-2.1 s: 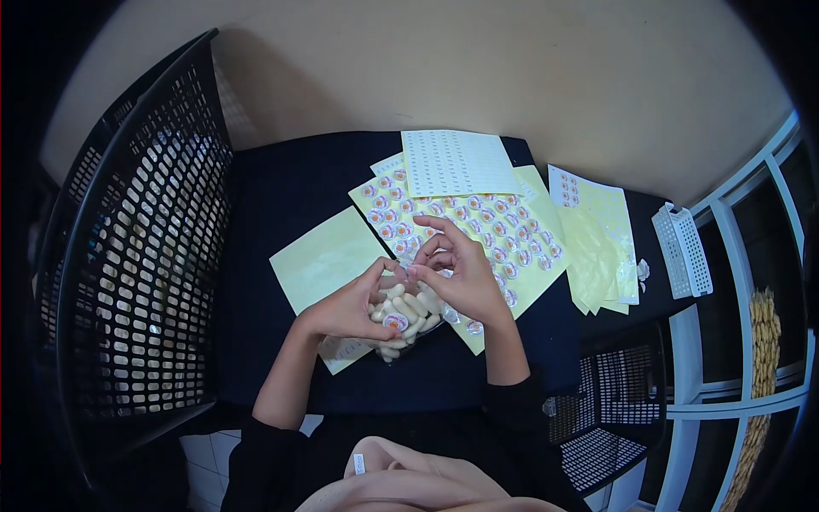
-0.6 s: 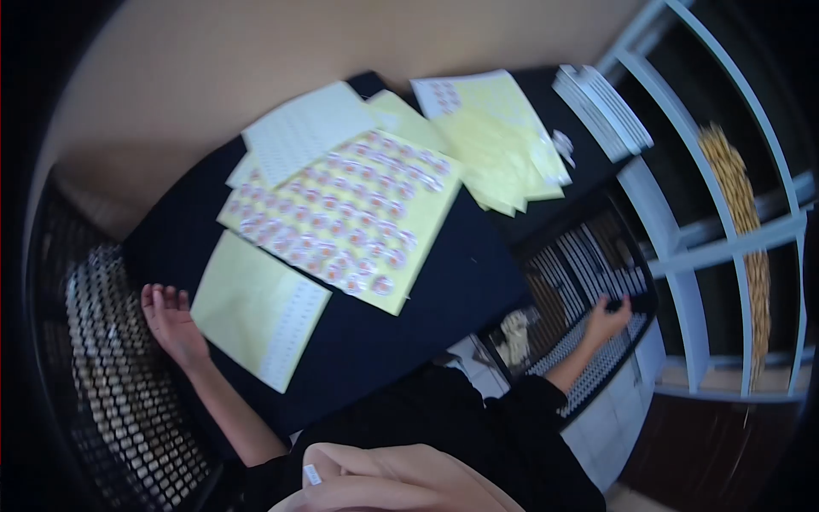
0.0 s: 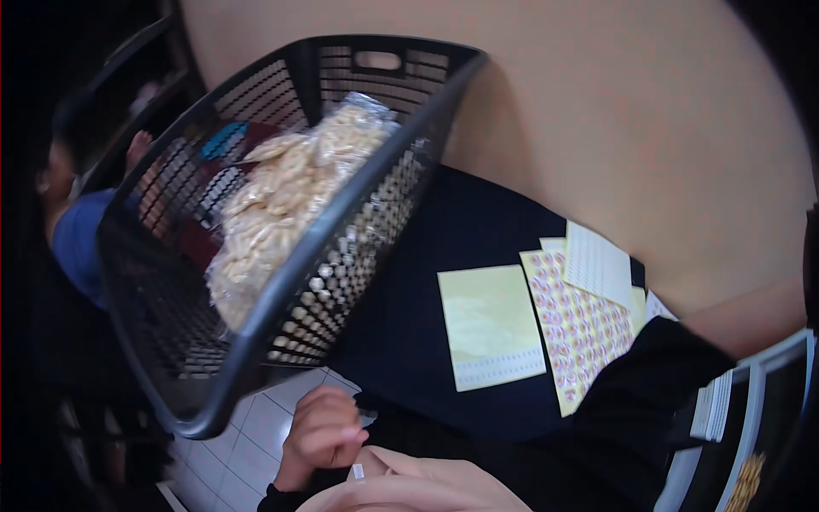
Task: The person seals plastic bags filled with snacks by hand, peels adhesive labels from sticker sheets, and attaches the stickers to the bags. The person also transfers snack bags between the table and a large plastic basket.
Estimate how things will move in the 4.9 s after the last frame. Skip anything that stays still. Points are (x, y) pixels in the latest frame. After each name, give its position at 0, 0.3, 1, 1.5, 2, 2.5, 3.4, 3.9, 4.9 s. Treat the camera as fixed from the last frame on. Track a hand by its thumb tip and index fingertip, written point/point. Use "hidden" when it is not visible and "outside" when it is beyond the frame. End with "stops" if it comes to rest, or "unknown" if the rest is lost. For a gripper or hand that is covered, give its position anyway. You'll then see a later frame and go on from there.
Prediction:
clear bag of white snacks: (536, 485) (536, 485) (536, 485) (547, 474) (569, 482) (626, 444) (530, 326) (499, 318) (513, 326)
round orange and purple sticker: hidden hidden hidden hidden hidden (616, 454) (686, 427) (678, 402) hidden

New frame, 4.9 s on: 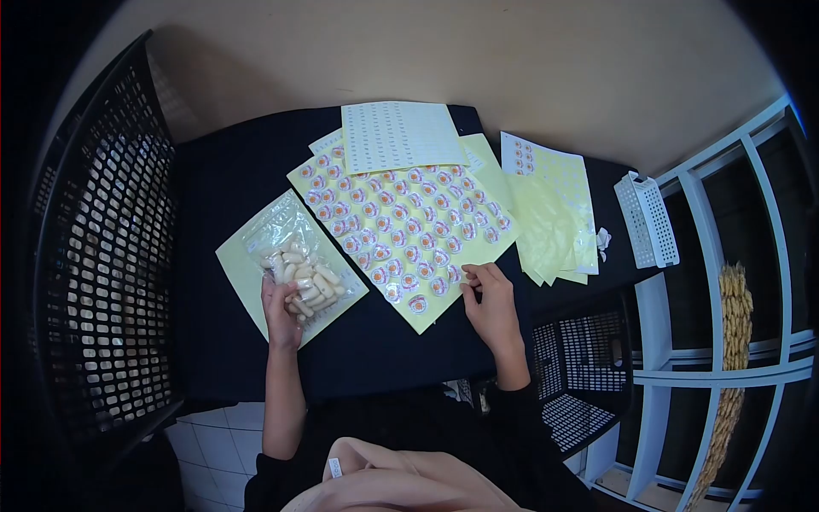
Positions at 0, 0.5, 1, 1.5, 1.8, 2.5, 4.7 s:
clear bag of white snacks: (297, 262) (307, 263) (326, 267) (335, 277) (334, 275) (342, 275) hidden
round orange and purple sticker: (417, 305) (417, 304) (424, 316) (342, 289) (344, 286) (351, 290) hidden
left hand: (290, 281)/(284, 255) (297, 279)/(291, 251) (312, 277)/(307, 250) (325, 278)/(325, 251) (334, 286)/(328, 254) (337, 296)/(328, 256) unknown
right hand: (462, 284)/(464, 272) (428, 307)/(428, 295) (428, 316)/(431, 311) (345, 288)/(348, 278) (346, 286)/(348, 274) (348, 286)/(361, 228) unknown

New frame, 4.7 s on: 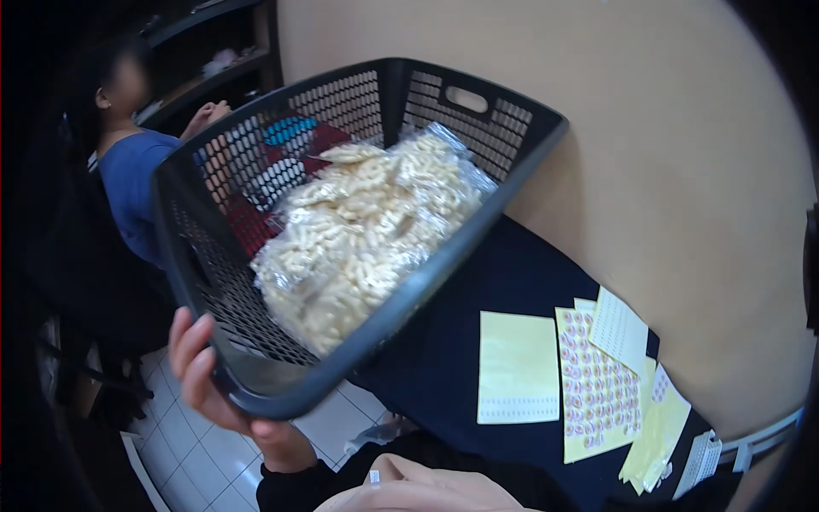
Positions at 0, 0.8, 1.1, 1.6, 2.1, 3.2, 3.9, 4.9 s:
large black plastic basket: hidden (295, 222) (307, 222) (300, 222) (324, 229) (319, 229) (328, 231) (314, 228)
bunch of clear snack bags: (352, 173) (343, 191) (345, 186) (331, 150) (565, 19) hidden hidden hidden

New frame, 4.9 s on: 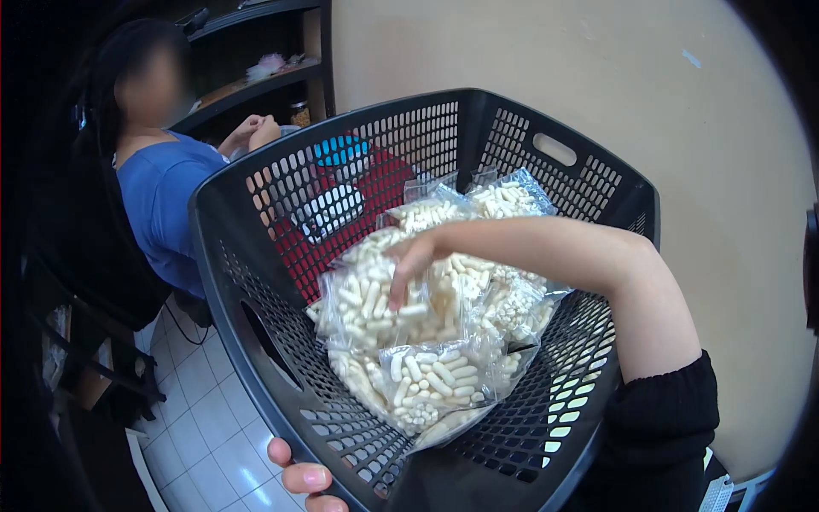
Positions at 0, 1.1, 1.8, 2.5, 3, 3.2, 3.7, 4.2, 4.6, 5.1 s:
large black plastic basket: (422, 307) hidden (467, 268) stops
bunch of clear snack bags: (381, 305) hidden (606, 351) stops
clear zip bag of white snacks: hidden hidden (633, 313) (670, 467) (673, 494) (674, 502) (677, 509) (675, 510) (679, 500) (685, 460)

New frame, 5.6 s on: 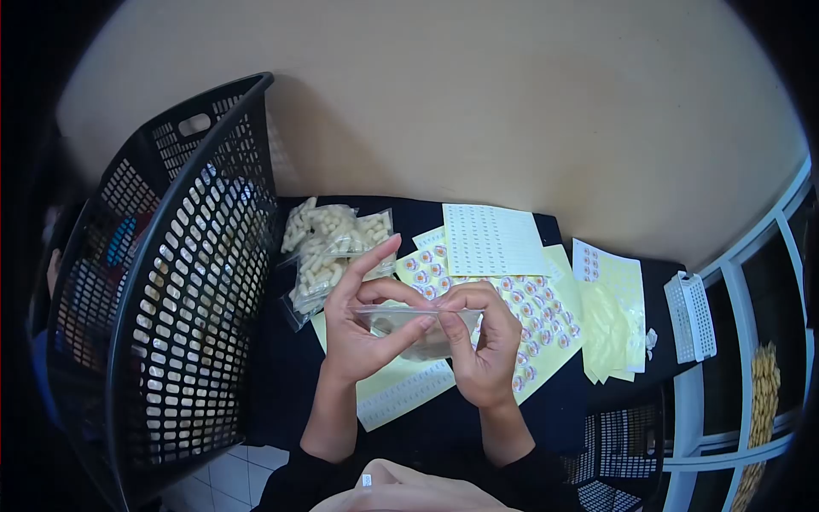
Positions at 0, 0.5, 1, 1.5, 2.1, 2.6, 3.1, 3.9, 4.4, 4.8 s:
clear zip bag of white snacks: (416, 333) (403, 323) (416, 311) (421, 315) (435, 311) (317, 217) (298, 213) (296, 210) (455, 263) (484, 323)
left hand: (427, 317)/(392, 238) (410, 305)/(355, 218) (397, 290)/(348, 214) (417, 303)/(384, 231) (417, 305)/(394, 225) (305, 254)/(302, 226) (276, 252)/(270, 223) (286, 248)/(273, 218) (418, 268)/(445, 261) (468, 324)/(487, 327)
right hand: (442, 312)/(449, 305) (444, 307)/(454, 301) (458, 296)/(468, 288) (441, 303)/(446, 302) (463, 294)/(459, 289) (544, 302)/(547, 285) (528, 385)/(531, 374) (474, 392)/(492, 385) (474, 390)/(486, 382) (476, 390)/(484, 389)

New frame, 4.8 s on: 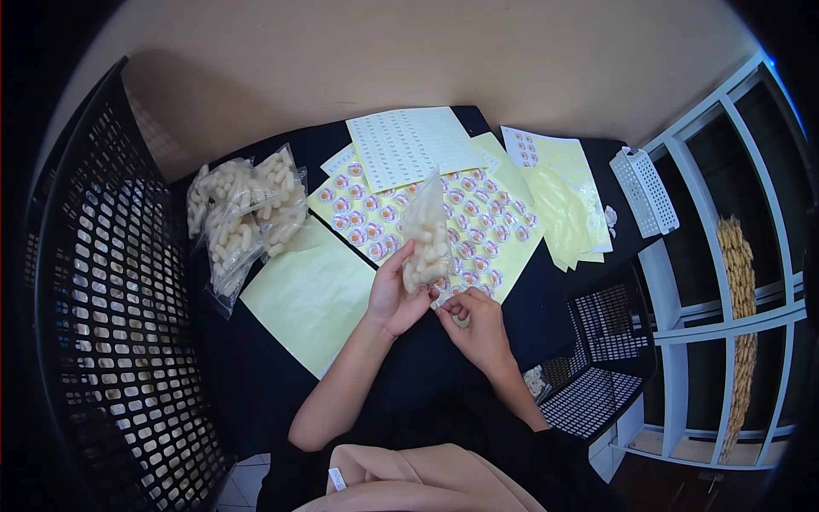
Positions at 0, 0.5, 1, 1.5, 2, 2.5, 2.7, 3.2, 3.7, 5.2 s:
clear zip bag of white snacks: (426, 234) (436, 235) (435, 235) (433, 234) (440, 240) (366, 240) (359, 240) (368, 244) (368, 245) (292, 250)
round orange and purple sticker: (444, 303) (447, 300) (456, 297) (460, 300) (477, 303) (395, 258) (375, 269) (377, 263) (376, 261) (289, 256)
left hand: (408, 241)/(431, 238) (419, 242)/(440, 235) (417, 242)/(437, 236) (416, 242)/(435, 238) (422, 246)/(445, 240) (364, 265)/(356, 237) (353, 263)/(349, 238) (356, 264)/(357, 244) (361, 266)/(357, 245) (294, 264)/(283, 238)
right hand: (442, 313)/(450, 310) (445, 312)/(452, 311) (454, 311)/(460, 310) (463, 311)/(468, 310) (481, 307)/(479, 307) (414, 265)/(414, 263) (390, 276)/(386, 274) (396, 276)/(388, 263) (387, 272)/(383, 263) (395, 310)/(366, 280)

